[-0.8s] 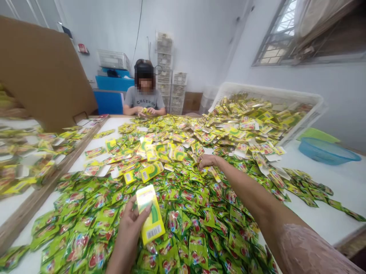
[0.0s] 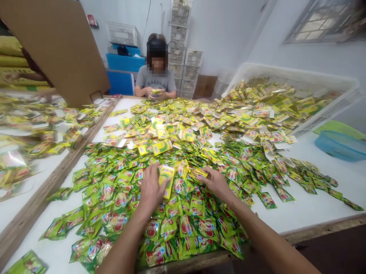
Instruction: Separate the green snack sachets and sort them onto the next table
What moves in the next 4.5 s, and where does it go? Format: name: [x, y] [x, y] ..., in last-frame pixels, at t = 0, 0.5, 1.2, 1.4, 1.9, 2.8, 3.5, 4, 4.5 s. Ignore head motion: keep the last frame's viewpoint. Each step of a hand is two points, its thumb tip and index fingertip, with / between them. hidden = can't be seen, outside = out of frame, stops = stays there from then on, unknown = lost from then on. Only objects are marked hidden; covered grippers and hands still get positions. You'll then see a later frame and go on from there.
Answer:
yellow snack box: [165, 181] [165, 174] [173, 188] [168, 186] [162, 185] [164, 189] [166, 193] [164, 192] [115, 199]
green snack sachet: hidden hidden hidden hidden [185, 182] [177, 179] hidden hidden hidden
left hand: [171, 177]/[162, 164] [167, 178]/[167, 169] [176, 180]/[175, 179] [170, 175]/[169, 175] [165, 180]/[161, 178] [170, 184]/[170, 181] stops
right hand: [197, 177]/[202, 176] [200, 173]/[200, 170] [182, 177]/[186, 179] [179, 170]/[182, 168] [181, 181]/[192, 185] [176, 183]/[190, 184] [176, 180]/[184, 184] [167, 188]/[169, 188] [176, 169]/[177, 163]

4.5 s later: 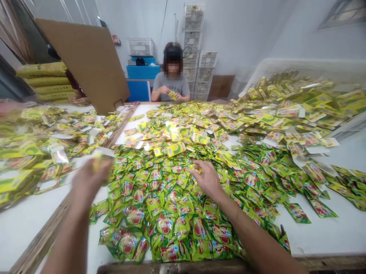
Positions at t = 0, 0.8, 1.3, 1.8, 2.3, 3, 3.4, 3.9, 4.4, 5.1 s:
yellow snack box: [132, 195] [29, 200] stops
yellow snack box: hidden [178, 148] [178, 148] [182, 147] [182, 170] [190, 178] [191, 188] [190, 188] [187, 188] [185, 190]
small yellow sachet: hidden [197, 171] [194, 177] [199, 173] [205, 173] [206, 169] [195, 174] [192, 177] hidden hidden
right hand: [189, 172]/[190, 165] [196, 167]/[196, 167] [192, 176]/[193, 176] [195, 176]/[196, 176] [200, 172]/[201, 172] [204, 166]/[204, 165] [194, 175]/[194, 174] [192, 174]/[195, 180] [191, 178]/[189, 180] [184, 188]/[184, 190]

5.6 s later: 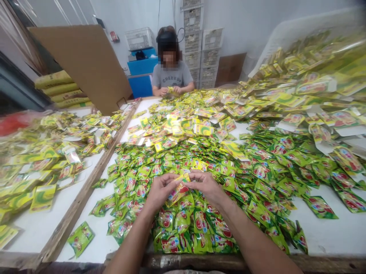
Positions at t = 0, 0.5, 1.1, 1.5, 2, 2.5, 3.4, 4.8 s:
yellow snack box: [179, 190] [180, 187] [131, 167] [67, 188] stops
yellow snack box: hidden hidden hidden hidden hidden hidden [162, 139] [183, 179]
small yellow sachet: [198, 165] [198, 165] [198, 165] [197, 166] [193, 175] [191, 173] [203, 166] [204, 172]
left hand: [182, 181]/[182, 180] [183, 180]/[183, 177] [135, 166]/[133, 169] [160, 169]/[160, 167] [184, 171]/[180, 174] [188, 170]/[184, 172] [165, 150]/[166, 142] [182, 174]/[178, 171]
right hand: [183, 183]/[181, 183] [181, 183]/[184, 183] [197, 166]/[197, 161] [198, 167]/[198, 161] [190, 174]/[190, 169] [191, 171]/[190, 163] [197, 165]/[200, 167] [197, 169]/[197, 161]

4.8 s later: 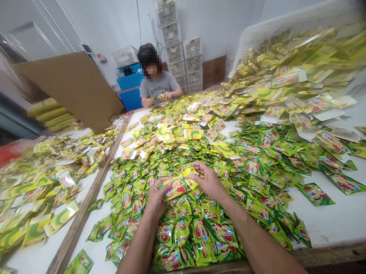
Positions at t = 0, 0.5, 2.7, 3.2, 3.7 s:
yellow snack box: hidden hidden [224, 147] [194, 180] hidden
right hand: [189, 174]/[189, 167] [186, 174]/[189, 170] [232, 150]/[226, 148] [209, 170]/[205, 169] outside

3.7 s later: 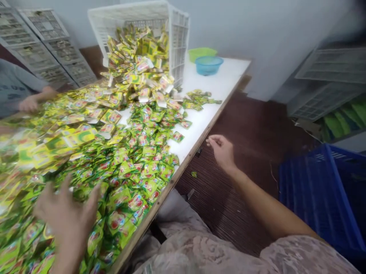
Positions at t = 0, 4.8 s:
left hand: [115, 180]/[92, 170] [156, 152]/[149, 149]
right hand: [210, 140]/[209, 140] [120, 124]/[121, 128]

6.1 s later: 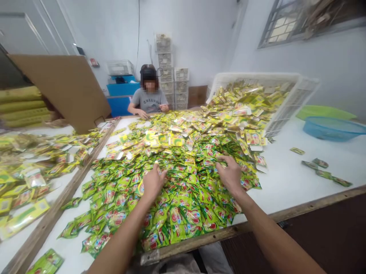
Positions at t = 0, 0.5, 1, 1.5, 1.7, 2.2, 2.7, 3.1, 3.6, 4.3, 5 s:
yellow snack box: hidden [152, 174] [158, 188] [159, 190] [157, 186] [156, 185] [162, 203] [163, 204] [161, 201] [159, 200] [155, 205]
small yellow sachet: hidden [186, 167] [183, 164] [185, 162] [176, 172] [172, 174] [171, 186] [171, 190] hidden hidden hidden
green snack sachet: hidden hidden hidden hidden hidden hidden hidden hidden hidden [181, 170] [165, 187]
left hand: [166, 169]/[159, 166] [151, 171]/[148, 167] [155, 185]/[154, 178] [156, 187]/[156, 184] [160, 191]/[154, 179] [154, 190]/[156, 181] [164, 194]/[165, 190] [165, 192]/[167, 189] [162, 190]/[162, 188] [159, 189]/[160, 187] [157, 191]/[161, 188]
right hand: [218, 162]/[215, 158] [194, 162]/[192, 164] [179, 167]/[182, 160] [185, 158]/[187, 161] [177, 167]/[180, 171] [174, 174]/[179, 171] [172, 185]/[174, 183] [178, 182]/[176, 179] [183, 181]/[179, 172] [185, 168]/[183, 168] [166, 186]/[167, 184]

